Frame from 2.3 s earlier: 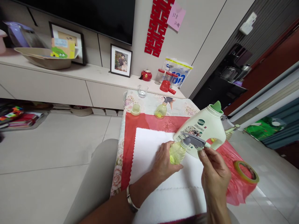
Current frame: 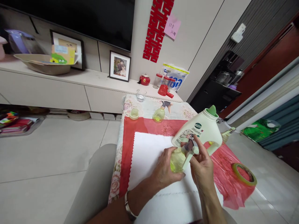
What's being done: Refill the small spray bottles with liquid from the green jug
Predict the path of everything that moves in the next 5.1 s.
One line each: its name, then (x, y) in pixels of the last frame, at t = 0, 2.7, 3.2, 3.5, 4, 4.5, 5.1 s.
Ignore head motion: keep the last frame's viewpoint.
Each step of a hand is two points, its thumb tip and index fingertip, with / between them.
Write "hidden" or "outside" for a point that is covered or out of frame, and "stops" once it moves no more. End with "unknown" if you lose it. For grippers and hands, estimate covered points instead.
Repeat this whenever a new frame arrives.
yellow spray bottle with green trigger: (178, 160) (230, 154) stops
yellow spray bottle body: (159, 114) (161, 114) (159, 113) (163, 131) (169, 155) (176, 164) (178, 167)
grey spray head with pink trigger: (166, 104) (167, 105) (163, 101) (165, 112) (169, 139) (175, 141) (179, 141)
left hand: (182, 175)/(177, 149) (166, 120)/(157, 107) (163, 116)/(157, 108) (167, 133)/(161, 123) (173, 162)/(165, 143) (177, 156)/(174, 140) (179, 152)/(177, 139)

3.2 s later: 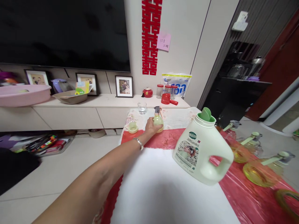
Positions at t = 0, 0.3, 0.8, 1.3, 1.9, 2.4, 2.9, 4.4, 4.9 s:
yellow spray bottle body: (158, 123) (155, 145) (154, 178) (156, 194) (161, 197) (162, 187) (177, 188) hidden (170, 174)
grey spray head with pink trigger: (157, 110) (153, 123) (153, 156) (150, 160) (152, 161) (138, 142) (123, 136) (143, 151) (143, 151)
left hand: (162, 126)/(155, 118) (160, 147)/(155, 135) (162, 187)/(156, 159) (155, 181)/(159, 157) (154, 176)/(160, 156) (148, 157)/(143, 148) (130, 139)/(128, 141) unknown

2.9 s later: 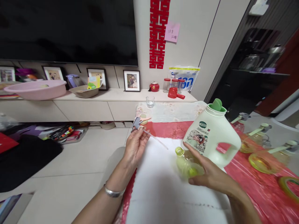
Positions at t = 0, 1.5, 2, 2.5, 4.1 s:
yellow spray bottle body: (188, 166) hidden (179, 157) stops
grey spray head with pink trigger: (138, 124) (154, 139) stops
pale green detergent jug: (212, 136) (212, 136) (212, 136) (212, 136) (269, 180)
right hand: (189, 179)/(185, 143) (205, 166)/(194, 154) unknown

